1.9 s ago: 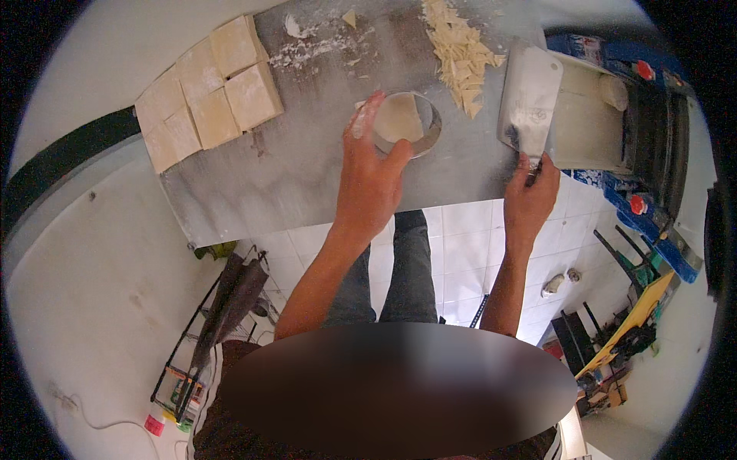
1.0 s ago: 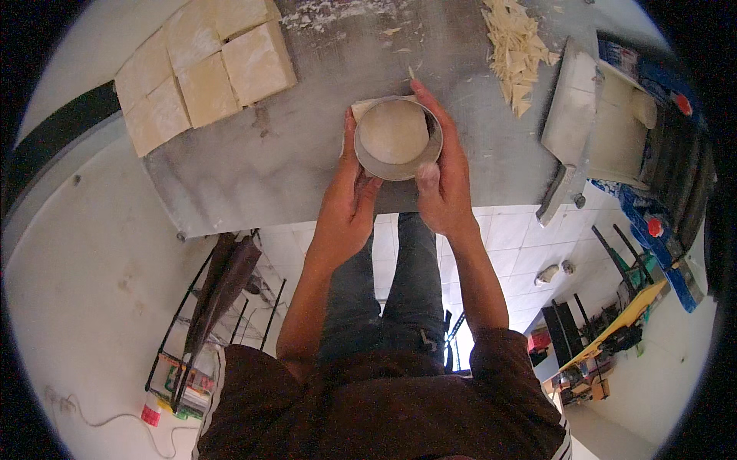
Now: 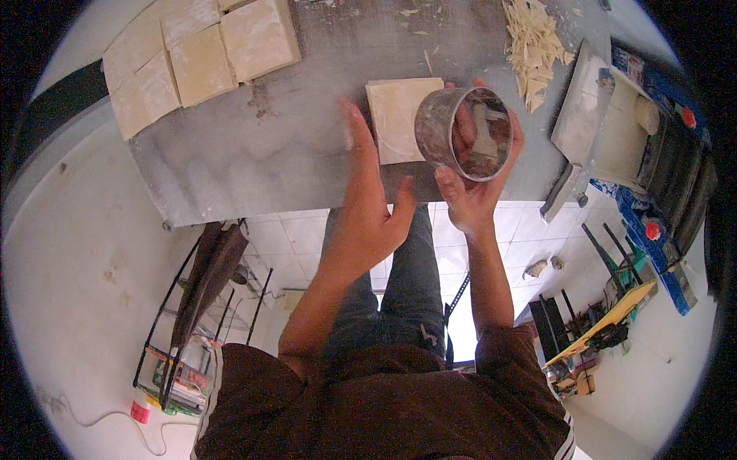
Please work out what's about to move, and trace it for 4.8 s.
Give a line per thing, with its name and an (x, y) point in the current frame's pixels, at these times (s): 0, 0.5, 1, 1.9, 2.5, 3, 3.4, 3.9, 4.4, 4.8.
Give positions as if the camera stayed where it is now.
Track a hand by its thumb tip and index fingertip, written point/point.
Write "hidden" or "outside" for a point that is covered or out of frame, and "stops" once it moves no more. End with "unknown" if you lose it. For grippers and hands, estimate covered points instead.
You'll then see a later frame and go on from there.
metal ring cutter: (465, 132) (501, 134) (460, 134) (425, 130) (426, 132) (426, 131) (425, 130) (424, 132) stops
left hand: (409, 179)/(359, 102) (435, 166)/(436, 72) (411, 167)/(365, 96) (381, 163)/(373, 106) (388, 160)/(374, 102) (388, 162)/(376, 103) (387, 162)/(375, 101) (387, 162)/(373, 101) stops
right hand: (436, 173)/(511, 104) (468, 166)/(538, 115) (431, 182)/(498, 101) (406, 173)/(451, 86) (414, 171)/(445, 92) (412, 170)/(447, 91) (411, 167)/(449, 88) (409, 165)/(451, 88) (411, 167)/(447, 89) (409, 166)/(445, 87)

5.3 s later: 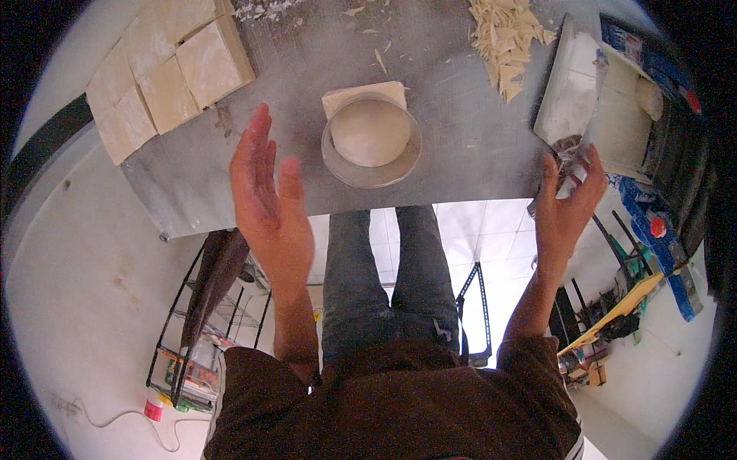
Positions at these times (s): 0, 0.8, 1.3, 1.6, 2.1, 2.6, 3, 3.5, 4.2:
steel cleaver: (569, 98) (464, 132) (470, 95) (480, 93) (474, 95) (434, 115) (416, 122) (408, 117) (377, 99)
left hand: (306, 165)/(253, 117) (407, 194)/(328, 95) (365, 184)/(310, 98) (357, 180)/(301, 95) (366, 182)/(290, 99) (417, 195)/(315, 98) (427, 159)/(350, 84) (414, 159)/(334, 101) (407, 158)/(330, 102)
right hand: (551, 159)/(589, 147) (509, 220)/(510, 191) (505, 184)/(510, 160) (507, 176)/(513, 154) (506, 183)/(512, 158) (479, 208)/(484, 176) (486, 210)/(484, 178) (487, 206)/(476, 165) (468, 193)/(452, 148)

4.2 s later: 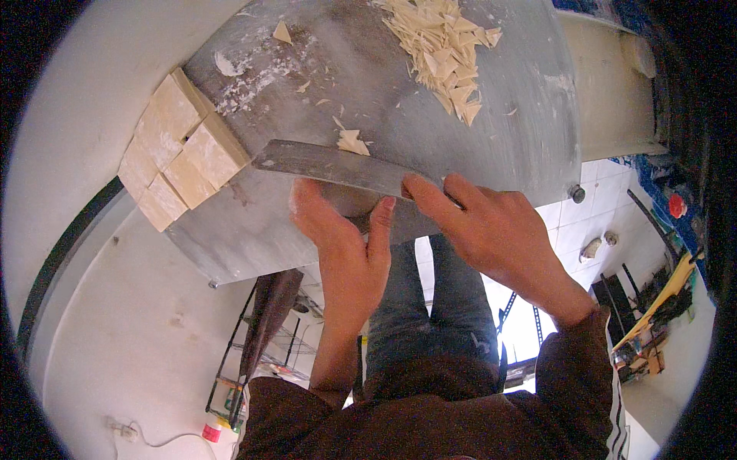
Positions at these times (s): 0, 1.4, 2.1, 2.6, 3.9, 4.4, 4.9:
metal ring cutter: (349, 195) (336, 210) (342, 220) (346, 212) (347, 211) (343, 217) (333, 217)
steel cleaver: (336, 168) (389, 198) (365, 205) (363, 194) (436, 159) (398, 197) (348, 195)
stack of square dough sheets: (349, 189) (351, 195) (358, 197) (358, 197) (358, 197) (360, 201) (343, 192)
left hand: (386, 204)/(309, 173) (250, 229)/(290, 176) (378, 231)/(306, 200) (381, 224)/(308, 190) (294, 222)/(289, 177) (267, 253)/(297, 205) (343, 240)/(282, 215)
right hand: (453, 223)/(424, 186) (439, 275)/(440, 236) (442, 280)/(432, 234) (441, 267)/(433, 224) (470, 231)/(472, 188) (439, 279)/(441, 239) (427, 277)/(424, 226)

